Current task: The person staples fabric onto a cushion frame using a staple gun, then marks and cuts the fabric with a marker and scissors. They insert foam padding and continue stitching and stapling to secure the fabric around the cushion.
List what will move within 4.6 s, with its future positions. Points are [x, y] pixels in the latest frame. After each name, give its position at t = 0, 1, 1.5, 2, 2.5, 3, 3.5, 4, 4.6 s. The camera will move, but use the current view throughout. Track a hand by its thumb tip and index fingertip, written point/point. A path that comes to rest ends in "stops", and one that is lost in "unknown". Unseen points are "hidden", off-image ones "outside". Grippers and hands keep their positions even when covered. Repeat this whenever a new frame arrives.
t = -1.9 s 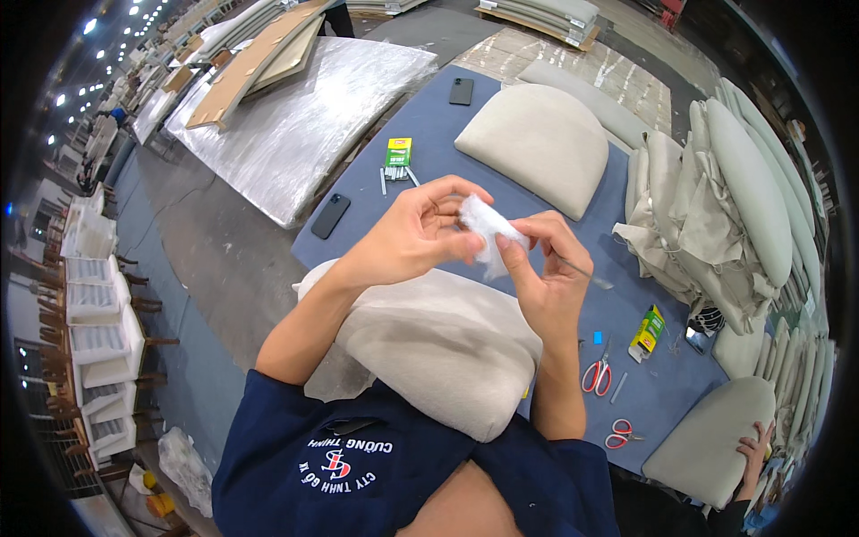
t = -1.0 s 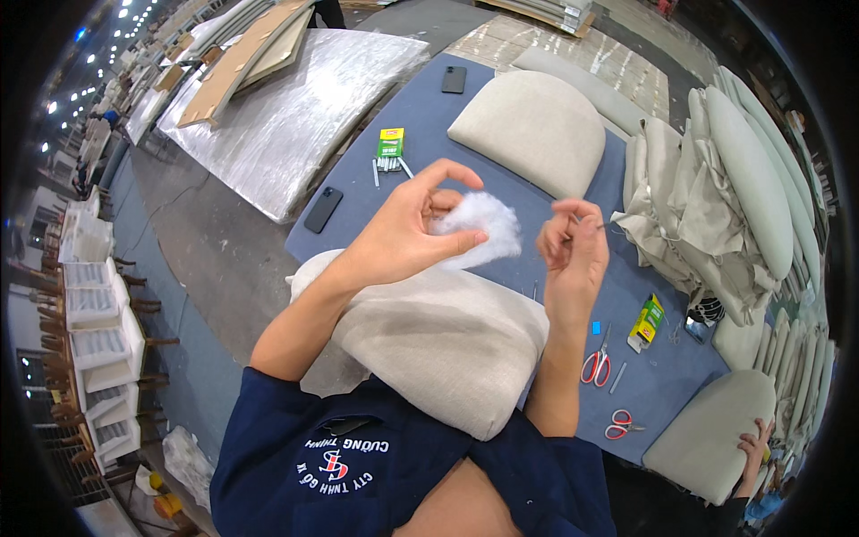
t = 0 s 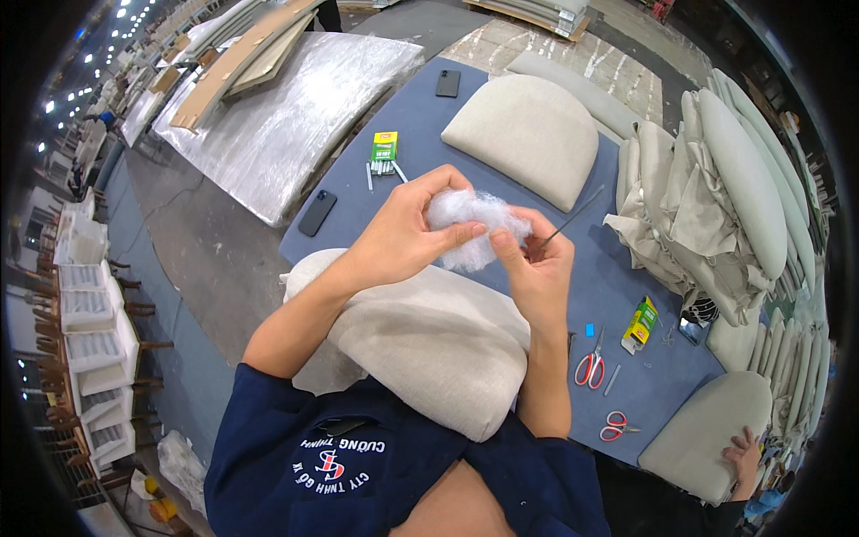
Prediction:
beige fabric-covered seat cushion: [424, 344] [450, 243] [430, 251] [424, 263] [413, 262] [412, 275] [405, 275] [409, 279] [413, 279]
white fiber padding wad: [472, 226] [507, 144] hidden hidden hidden [381, 266] [363, 261] [366, 258] hidden
long metal upholstery needle: [568, 220] [594, 171] [575, 164] [581, 159] [598, 276] [526, 290] [462, 310] [460, 303] [434, 266]
left hand: [482, 233]/[471, 207] [509, 224]/[535, 148] [474, 208]/[476, 175] [475, 188]/[478, 183] [406, 184]/[397, 199] [411, 261]/[398, 246] [401, 250]/[386, 239] [432, 299]/[390, 249] [398, 247]/[392, 245]
right hand: [493, 225]/[492, 217] [549, 143]/[537, 149] [534, 128]/[522, 136] [532, 122]/[521, 128] [496, 218]/[497, 214] [413, 270]/[431, 259] [469, 315]/[468, 303] [461, 311]/[465, 307] [455, 300]/[458, 294]

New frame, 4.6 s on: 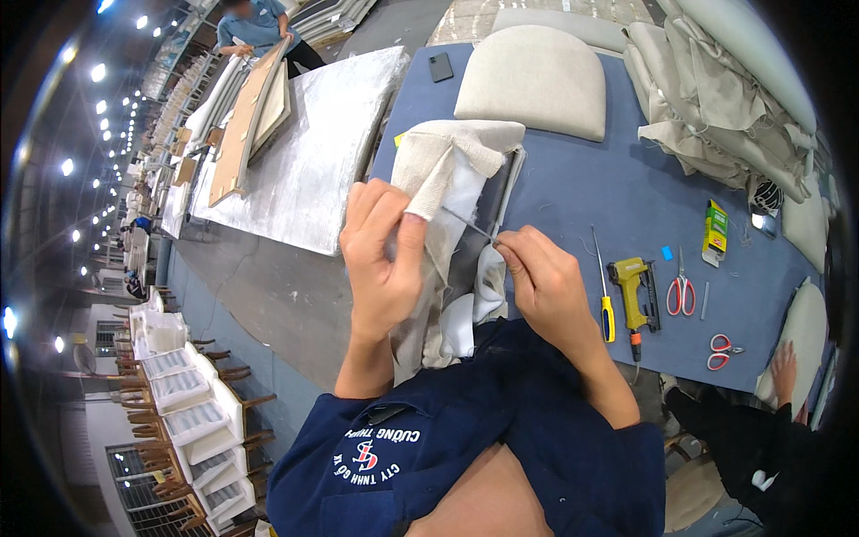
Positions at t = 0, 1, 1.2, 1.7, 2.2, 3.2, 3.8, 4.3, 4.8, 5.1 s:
beige fabric-covered seat cushion: [450, 242] [432, 237] [431, 237] [435, 229] [428, 219] [506, 249] [497, 249] [506, 262] [516, 261] [512, 254]
white fiber padding wad: hidden hidden hidden hidden hidden [493, 190] [501, 190] [517, 207] [537, 209] [529, 201]
long metal upholstery needle: [470, 224] [453, 232] [457, 226] [445, 242] [416, 244] hidden hidden hidden hidden hidden
left hand: [420, 213]/[415, 214] [375, 214]/[381, 208] [369, 225]/[381, 221] [388, 255]/[394, 246] [376, 263]/[383, 252] [531, 238]/[565, 164] [544, 233]/[567, 157] [561, 245]/[586, 192] [586, 236]/[604, 199] [578, 226]/[597, 190]
right hand: [502, 251]/[503, 244] [493, 259]/[490, 249] [490, 252]/[488, 243] [465, 258]/[461, 250] [428, 253]/[427, 256] [560, 278]/[553, 286] [561, 260]/[552, 259] [569, 309]/[559, 329] [583, 298]/[571, 314] [574, 291]/[566, 307]

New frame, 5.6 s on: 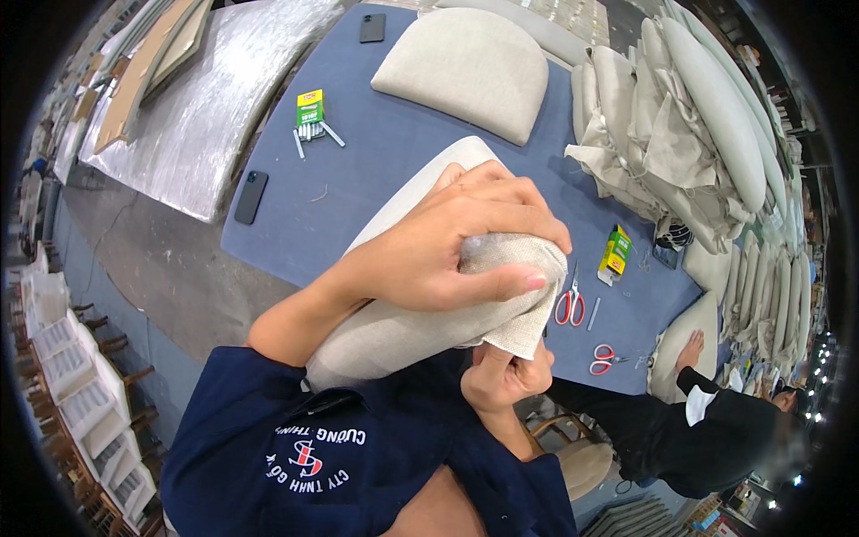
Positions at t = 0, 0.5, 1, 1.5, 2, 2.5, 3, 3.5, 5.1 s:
beige fabric-covered seat cushion: [436, 306] [433, 305] [429, 298] [425, 288] [434, 294] [425, 311] stops
white fiber padding wad: [474, 247] [465, 246] [451, 226] [426, 217] [446, 227] [442, 250] [438, 260] stops
left hand: [526, 288]/[552, 253] [515, 287]/[548, 247] [504, 277]/[534, 210] [484, 266]/[515, 201] [499, 272]/[531, 211] [491, 305]/[529, 241] [497, 313]/[529, 255] [491, 310]/[531, 250] [488, 294]/[526, 252]
right hand: [497, 323]/[486, 324] [501, 315]/[491, 317] [491, 299]/[489, 276] [491, 307]/[470, 296] [506, 300]/[477, 304] [503, 337]/[492, 334] [504, 330]/[482, 321] [509, 333]/[478, 341] [495, 357]/[486, 367]

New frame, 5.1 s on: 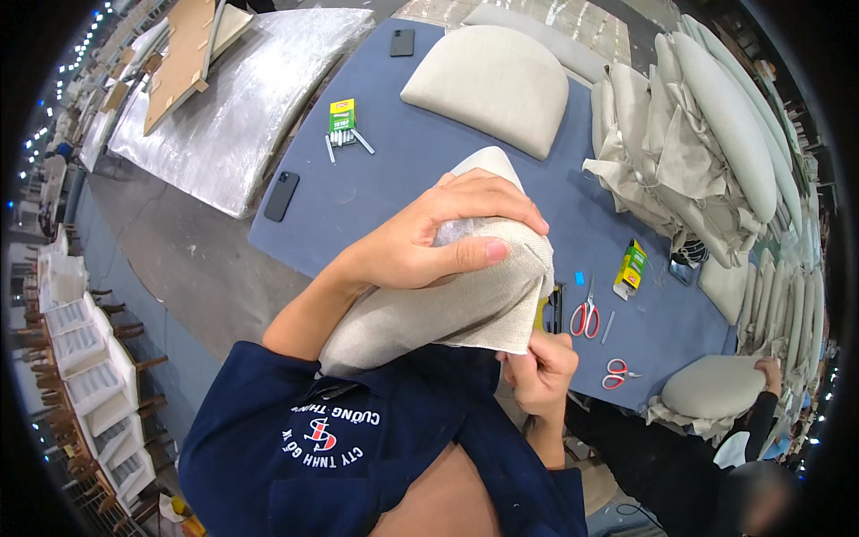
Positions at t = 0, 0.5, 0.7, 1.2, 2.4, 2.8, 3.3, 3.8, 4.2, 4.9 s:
beige fabric-covered seat cushion: [446, 293] [435, 270] [419, 276] [416, 295] [427, 295] [445, 291] [445, 291] [445, 291] [395, 255] [358, 225]
white fiber padding wad: [454, 231] [439, 199] [411, 225] [422, 252] [451, 232] [477, 217] [512, 166] [482, 218] [341, 238] [281, 161]
long metal upholstery needle: hidden [572, 296] [569, 284] hidden hidden [628, 238] [613, 159] [632, 218] [501, 153] [517, 176]
left hand: [499, 263]/[536, 232] [487, 246]/[514, 205] [444, 287]/[484, 252] [448, 321]/[504, 288] [499, 258]/[515, 262] [411, 101]/[526, 94] [515, 193]/[522, 169] [472, 201]/[482, 197] [371, 240]/[375, 207] [327, 168]/[316, 171]
right hand: [506, 339]/[497, 350] [563, 316]/[545, 326] [562, 302]/[539, 310] [503, 309]/[522, 285] [519, 317]/[524, 305] [536, 214]/[545, 176] [539, 174]/[547, 141] [671, 185]/[647, 187] [456, 136]/[452, 134] [429, 163]/[445, 158]

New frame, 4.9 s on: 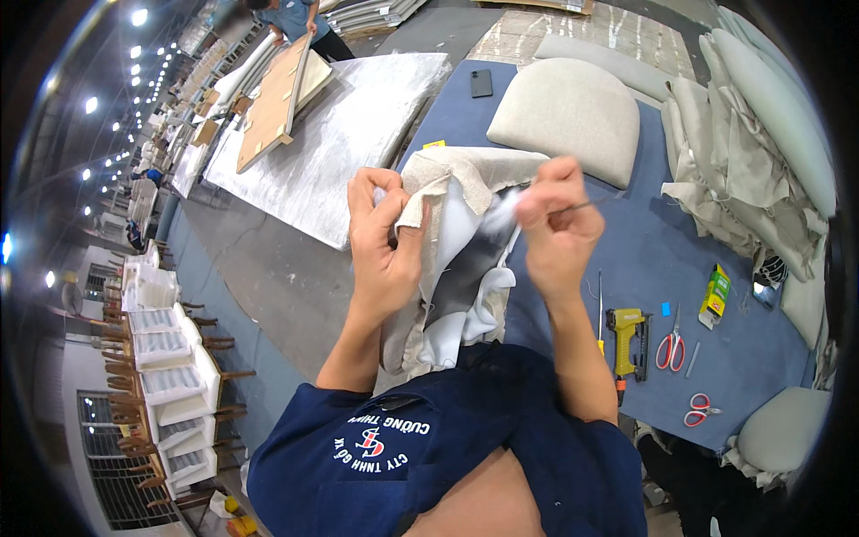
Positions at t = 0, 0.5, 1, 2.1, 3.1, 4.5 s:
beige fabric-covered seat cushion: [450, 255] [451, 257] [460, 256] [457, 253] [502, 267] [522, 295]
white fiber padding wad: [381, 199] [383, 211] [405, 225] hidden hidden hidden
long metal upholstery needle: [580, 204] [511, 248] [492, 232] [467, 236] hidden hidden
left hand: [421, 205]/[412, 208] [433, 219]/[412, 219] [444, 220]/[423, 221] [449, 238]/[436, 243] [535, 262]/[570, 204] [572, 281]/[602, 226]
right hand: [504, 198]/[518, 193] [507, 253]/[505, 229] [516, 259]/[514, 252] [478, 247]/[474, 278] [569, 282]/[543, 283] [592, 321]/[568, 354]

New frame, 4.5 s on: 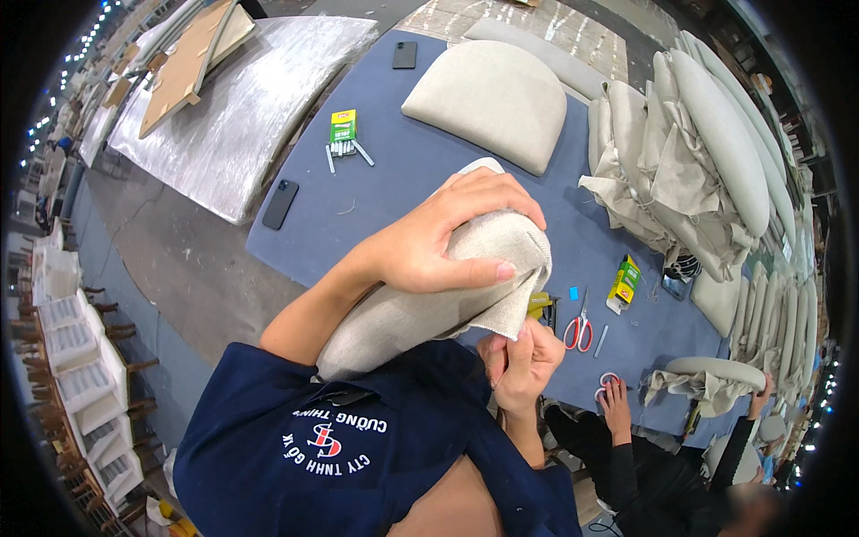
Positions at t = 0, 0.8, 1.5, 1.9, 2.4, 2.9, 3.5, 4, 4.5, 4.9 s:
beige fabric-covered seat cushion: [443, 293] [437, 294] [440, 288] [436, 285] [414, 263] [396, 255] [404, 266] [427, 266] stops
white fiber padding wad: hidden hidden hidden hidden [415, 188] [401, 164] [409, 156] [416, 150] [454, 137] [461, 157]
long metal upholstery needle: hidden hidden hidden hidden [518, 218] [510, 153] [522, 206] [514, 174] [503, 134] [526, 142]
left hand: [501, 283]/[536, 226] [490, 285]/[532, 228] [493, 280]/[531, 224] [485, 268]/[520, 215] [451, 226]/[479, 192] [442, 200]/[455, 181] [416, 235]/[458, 194] [432, 163]/[418, 77] [447, 146]/[443, 114] [464, 148]/[465, 133]
right hand: [517, 319]/[490, 351] [515, 319]/[498, 351] [501, 318]/[478, 338] [490, 323]/[477, 341] [530, 215]/[496, 233] [508, 189]/[477, 212] [553, 168]/[523, 184] [530, 117]/[514, 114] [475, 137]/[473, 120] [479, 139]/[475, 132]

